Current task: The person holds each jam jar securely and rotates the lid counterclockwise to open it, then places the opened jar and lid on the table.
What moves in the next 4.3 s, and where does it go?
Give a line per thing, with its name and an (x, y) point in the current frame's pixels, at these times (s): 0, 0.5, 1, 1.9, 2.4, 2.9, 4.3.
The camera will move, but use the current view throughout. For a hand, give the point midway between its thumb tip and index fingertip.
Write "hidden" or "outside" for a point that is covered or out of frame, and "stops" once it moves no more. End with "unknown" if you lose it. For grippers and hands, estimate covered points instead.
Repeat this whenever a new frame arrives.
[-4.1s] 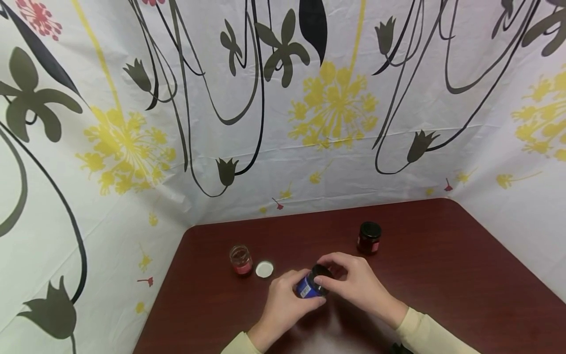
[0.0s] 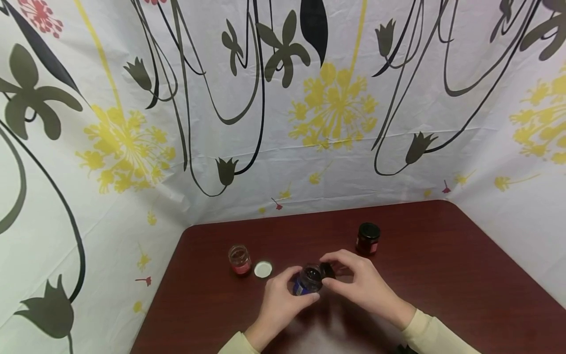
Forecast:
jam jar with blue label: (307, 281) (306, 277) (302, 270) (295, 260) (291, 257) (287, 254) (275, 246)
black jar lid with white underside: (327, 271) (329, 271) (329, 273) (330, 276) (330, 277) (330, 278) (323, 282)
left hand: (318, 282) (315, 278) (311, 271) (304, 261) (300, 257) (296, 254) (282, 244)

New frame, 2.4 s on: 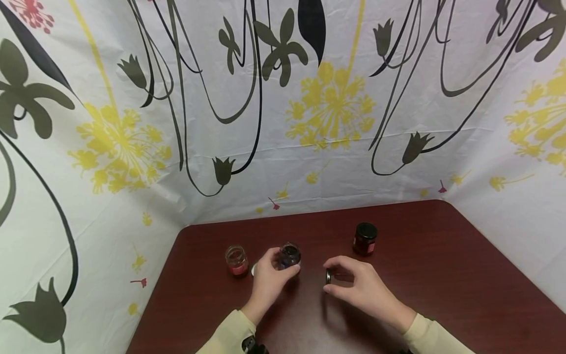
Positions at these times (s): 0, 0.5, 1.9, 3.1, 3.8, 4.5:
jam jar with blue label: (288, 258) (284, 255) (272, 246) stops
black jar lid with white underside: (328, 277) (328, 278) (320, 282) (314, 284) stops
left hand: (298, 258) (293, 254) (279, 244) stops
right hand: (330, 279) (330, 280) (326, 282) (320, 283) (317, 282) (316, 280)

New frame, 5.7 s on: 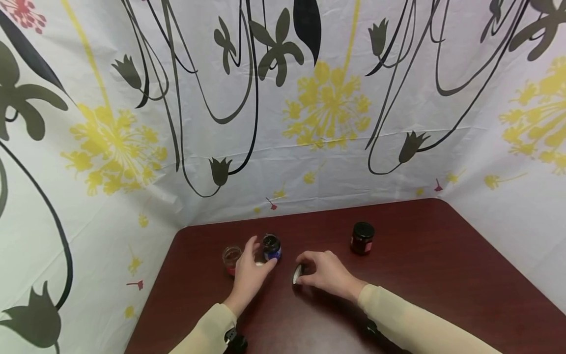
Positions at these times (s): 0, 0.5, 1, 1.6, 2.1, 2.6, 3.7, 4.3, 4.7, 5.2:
left hand: (271, 247) (269, 250) (268, 253) (267, 255) (267, 256) (268, 258) (272, 259) (282, 259) (297, 254) (310, 248)
right hand: (302, 272) (298, 272) (297, 271) (294, 273) (295, 274) (295, 276) (308, 270) (323, 276) (338, 278) (357, 277)

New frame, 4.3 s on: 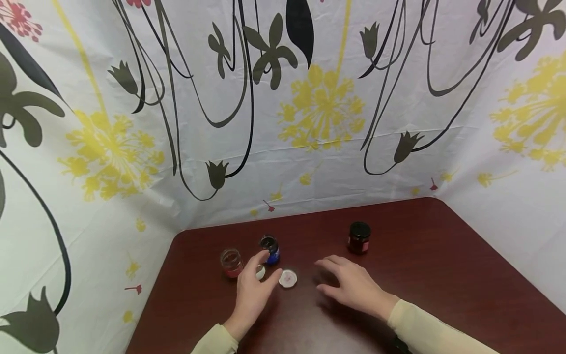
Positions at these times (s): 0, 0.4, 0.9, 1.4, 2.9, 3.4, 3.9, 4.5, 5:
left hand: (279, 260) (294, 254) (306, 248) (317, 240) (353, 227) (357, 230) (362, 232) (367, 235) (367, 237)
right hand: (321, 276) (335, 277) (353, 276) (374, 275) (398, 280) (401, 283) (400, 284) (400, 287) (401, 289)

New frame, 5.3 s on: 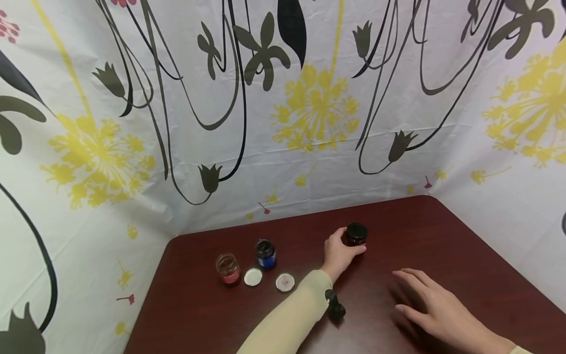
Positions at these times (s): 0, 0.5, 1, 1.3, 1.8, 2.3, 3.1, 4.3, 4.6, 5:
dark red jam jar with black lid: (356, 237) (348, 238) (341, 235) (339, 235) (338, 237) (332, 241) (324, 246) (320, 252) (320, 254) (318, 257)
left hand: (364, 237) (356, 237) (349, 234) (348, 234) (347, 237) (341, 241) (334, 245) (327, 252) (326, 254) (324, 256)
right hand: (398, 290) (396, 291) (392, 289) (391, 288) (390, 287) (390, 285) (380, 279) (374, 271) (373, 270) (367, 266)

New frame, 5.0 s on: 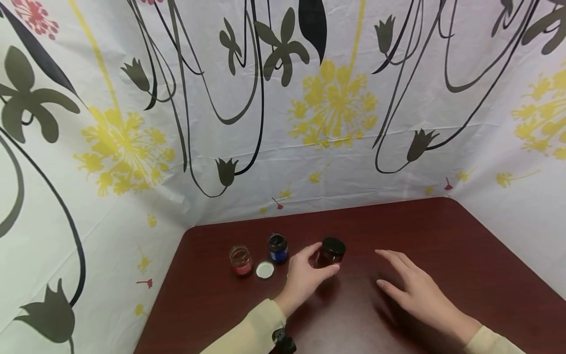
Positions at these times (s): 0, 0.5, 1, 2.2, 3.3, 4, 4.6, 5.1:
dark red jam jar with black lid: (331, 254) (332, 259) (333, 263) (335, 269) (336, 272) (338, 275) stops
left hand: (336, 254) (338, 258) (341, 263) (344, 270) (346, 276) (350, 279) stops
right hand: (380, 266) (377, 262) (371, 258) (358, 258) (349, 268) (350, 271) stops

